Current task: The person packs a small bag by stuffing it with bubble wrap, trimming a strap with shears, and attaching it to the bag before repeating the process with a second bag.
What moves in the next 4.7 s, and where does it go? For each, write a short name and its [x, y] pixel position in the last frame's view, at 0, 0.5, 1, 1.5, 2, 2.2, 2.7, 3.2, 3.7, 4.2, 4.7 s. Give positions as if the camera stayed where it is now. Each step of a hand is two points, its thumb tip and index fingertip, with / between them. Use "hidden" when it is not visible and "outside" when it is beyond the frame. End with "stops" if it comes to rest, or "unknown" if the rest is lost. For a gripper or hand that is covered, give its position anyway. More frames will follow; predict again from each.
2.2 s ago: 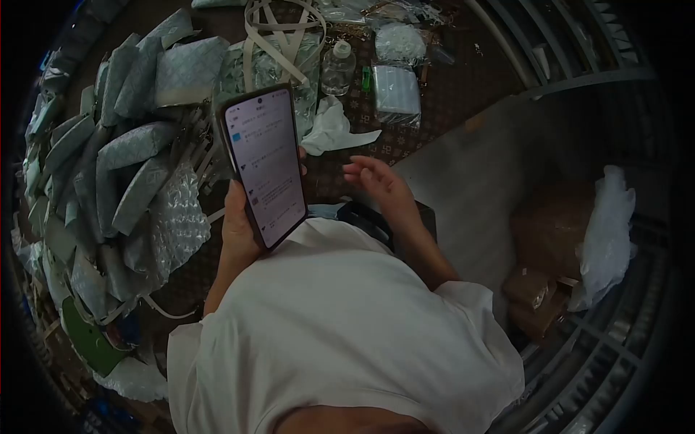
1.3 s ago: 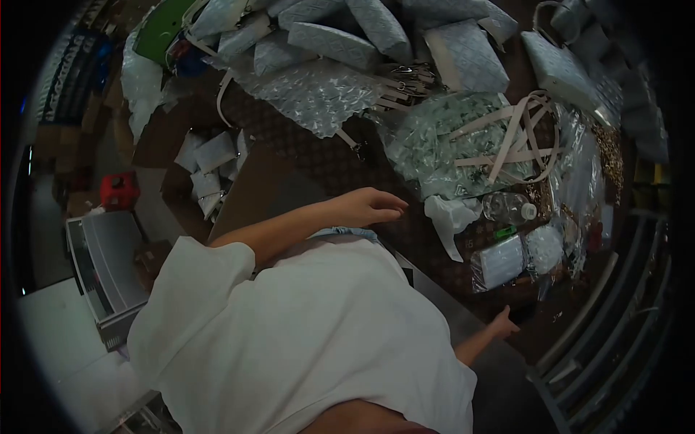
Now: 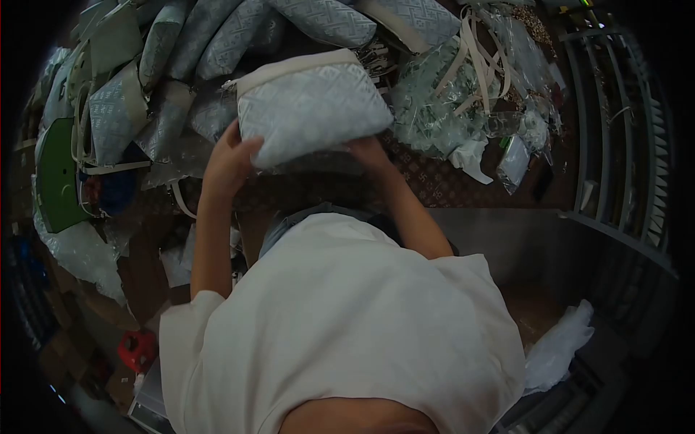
pale blue patterned bag with cream trim: [312, 109] [338, 176] [331, 170] [346, 170] [340, 170] [339, 169] [342, 187] [333, 196] stops
clear bubble wrap sheet: [299, 165] [299, 165] [299, 165] [299, 165] [299, 165] [299, 165] [270, 141] [314, 126] [358, 128] [346, 206] [326, 141]
left hand: [261, 138]/[259, 116] [318, 209]/[296, 149] [255, 204]/[267, 138] [311, 159]/[315, 155] [307, 161]/[314, 155] [308, 158]/[313, 154] [319, 179]/[321, 174] [305, 163]/[285, 121] [291, 102]/[291, 50] [320, 159]/[344, 103] [221, 106]/[205, 80]
right hand: [332, 145]/[330, 132] [399, 142]/[369, 143] [387, 145]/[376, 146] [438, 96]/[440, 96] [444, 93]/[450, 91] [437, 102]/[441, 96] [324, 99]/[325, 87] [400, 58]/[396, 55] [419, 77]/[440, 48] [371, 111]/[351, 75] [498, 108]/[426, 58]

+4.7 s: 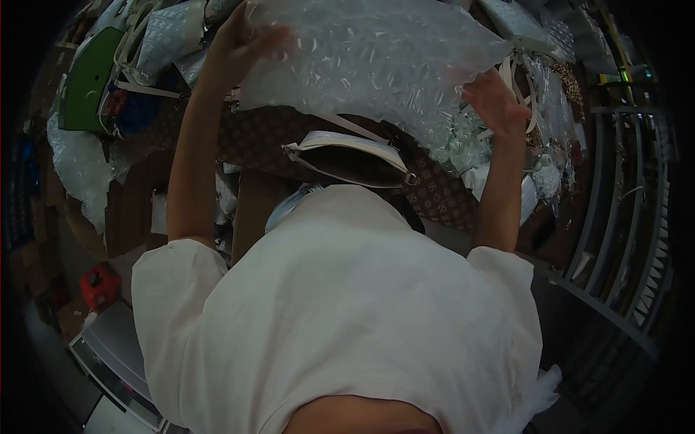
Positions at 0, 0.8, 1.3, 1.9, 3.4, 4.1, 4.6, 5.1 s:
pale blue patterned bag with cream trim: [349, 159] [347, 148] [356, 144] [362, 135] [343, 141] [346, 131] stops
clear bubble wrap sheet: [369, 65] [347, 178] [348, 175] [351, 144] hidden [352, 149] stops
cream strap with metal clasps: hidden hidden hidden hidden hidden [337, 79] [340, 79] [378, 65]
pale blue patterned bag with cream trim: [273, 62] [273, 62] [273, 62] [273, 62] [273, 62] [286, 48] [298, 39] [295, 43]
clear bubble wrap sheet: hidden [347, 73] [347, 73] [347, 73] [347, 73] [339, 47] [348, 40] [348, 40]
left hand: [281, 35]/[274, 13] [307, 168]/[332, 153] [323, 170]/[352, 150] [314, 163]/[332, 133] [349, 182]/[357, 172] [295, 75]/[297, 46] [309, 55]/[321, 32] [305, 79]/[304, 89]
right hand: [520, 108]/[465, 58] [385, 190]/[371, 177] [385, 185]/[374, 171] [391, 165]/[382, 144] [358, 127]/[356, 120] [332, 53]/[331, 36] [366, 81]/[363, 78] [463, 65]/[463, 76]

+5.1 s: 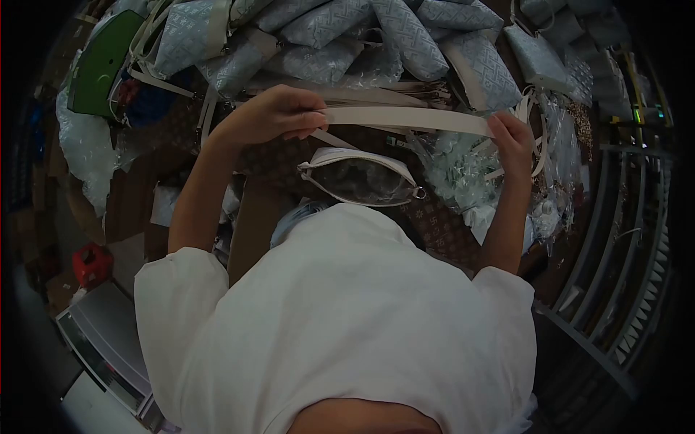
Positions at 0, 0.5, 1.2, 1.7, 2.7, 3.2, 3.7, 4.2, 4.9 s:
cream strap with metal clasps: [404, 117] [406, 165] [335, 110] [381, 122] [391, 167] [395, 169] [390, 179] stops
black thread snips: hidden hidden hidden hidden [401, 187] [402, 189] [454, 165] [410, 181] [408, 179]
left hand: [328, 121]/[326, 129] [331, 184]/[338, 184] [258, 44]/[294, 26] [372, 110]/[389, 126] [381, 191]/[392, 207] [384, 194]/[395, 207] [381, 189]/[408, 186] [384, 191]/[411, 165] [383, 193]/[408, 159]
right hand: [485, 119]/[483, 128] [506, 147]/[498, 150] [379, 119]/[373, 112] [414, 187]/[417, 182] [402, 203]/[410, 173] [403, 207]/[410, 176] [439, 178]/[455, 151] [411, 197]/[419, 169] [409, 195]/[419, 170]

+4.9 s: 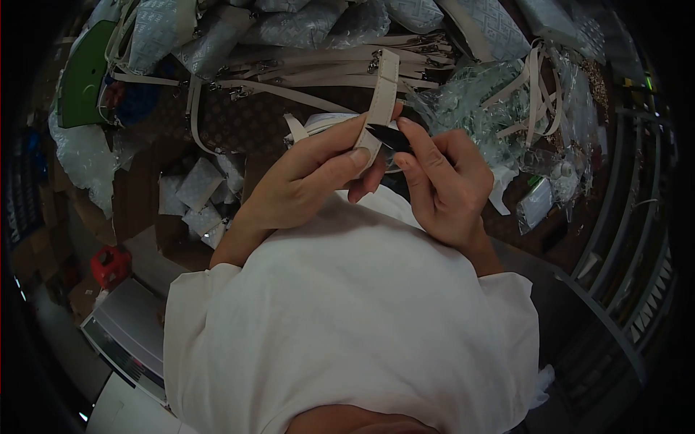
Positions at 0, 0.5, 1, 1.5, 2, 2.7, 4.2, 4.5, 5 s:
cream strap with metal clasps: [370, 139] [370, 138] [379, 151] [354, 150] [380, 142] [343, 155] stops
black thread snips: [395, 139] [396, 136] [426, 108] [447, 92] [442, 120] [387, 154] [384, 153] [392, 148] [379, 151]
left hand: [362, 158]/[394, 114] [364, 151]/[397, 117] [371, 142]/[395, 170] [144, 105]/[117, 99] [370, 157]/[377, 149] [355, 170]/[363, 152] [350, 166]/[359, 155] stops
right hand: [399, 158]/[406, 126] [401, 157]/[408, 127] [405, 115]/[387, 124] [418, 99]/[414, 109] [412, 127]/[397, 140] [396, 176]/[392, 136] [395, 168]/[390, 132] [394, 164]/[393, 128] [393, 166]/[384, 130]

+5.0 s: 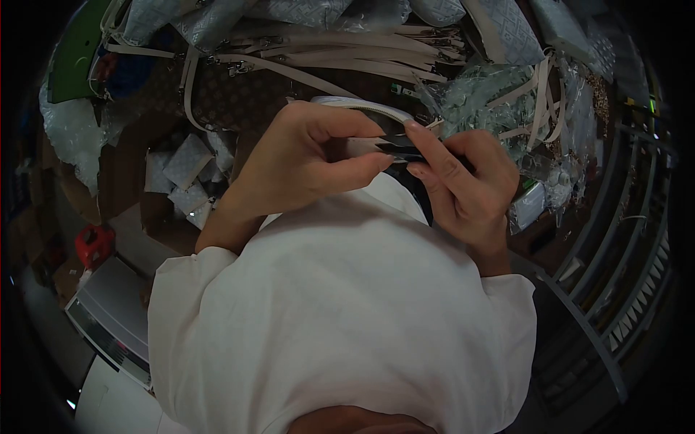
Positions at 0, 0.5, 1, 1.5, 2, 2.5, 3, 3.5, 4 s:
cream strap with metal clasps: [365, 148] [363, 147] [363, 146] [364, 146] [374, 148] [387, 83] [307, 50] [442, 79] [425, 93]
black thread snips: [404, 149] [403, 149] [408, 149] [403, 150] [423, 148] hidden hidden hidden hidden
left hand: [378, 164]/[384, 153] [374, 167]/[377, 153] [384, 164]/[380, 159] [385, 166]/[379, 160] [389, 167]/[384, 161] [375, 99]/[397, 86] [182, 29]/[209, 5] [339, 118]/[357, 109] [272, 141]/[304, 162]
right hand: [415, 165]/[415, 128] [411, 164]/[410, 127] [410, 162]/[413, 126] [414, 162]/[411, 126] [423, 158]/[429, 121] [423, 104]/[423, 80] [392, 102]/[376, 111] [438, 80]/[426, 58] [501, 100]/[501, 86]

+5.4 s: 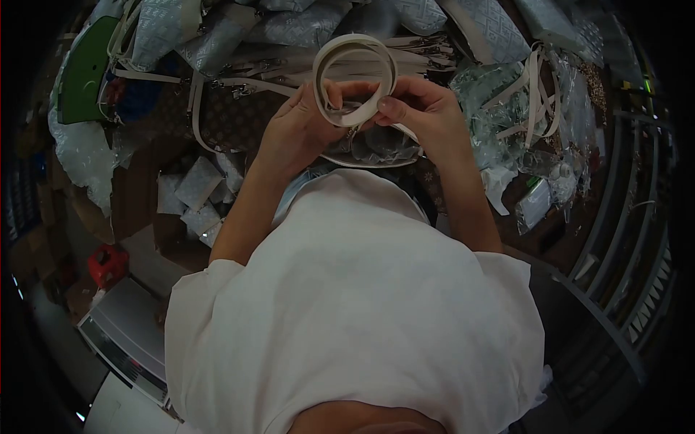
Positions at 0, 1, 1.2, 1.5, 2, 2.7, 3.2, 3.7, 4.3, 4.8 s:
pale blue patterned bag with cream trim: [367, 146] [359, 131] [366, 134] [363, 134] [335, 143] [355, 146] [340, 134] [313, 133] [257, 131] [196, 209]
left hand: [311, 79]/[352, 93] [363, 146]/[363, 148] [352, 144]/[355, 144] [349, 144]/[353, 143] [288, 137]/[288, 137] [294, 155]/[295, 156] [281, 169]/[281, 175] [314, 93]/[346, 97] [246, 120]/[269, 106] [194, 218]/[200, 205]
right hand: [386, 100]/[377, 89] [398, 129]/[393, 124] [399, 132]/[394, 129] [398, 133]/[394, 129] [340, 137]/[339, 126] [310, 162]/[318, 157] [402, 111]/[414, 115] [309, 99]/[333, 59] unknown

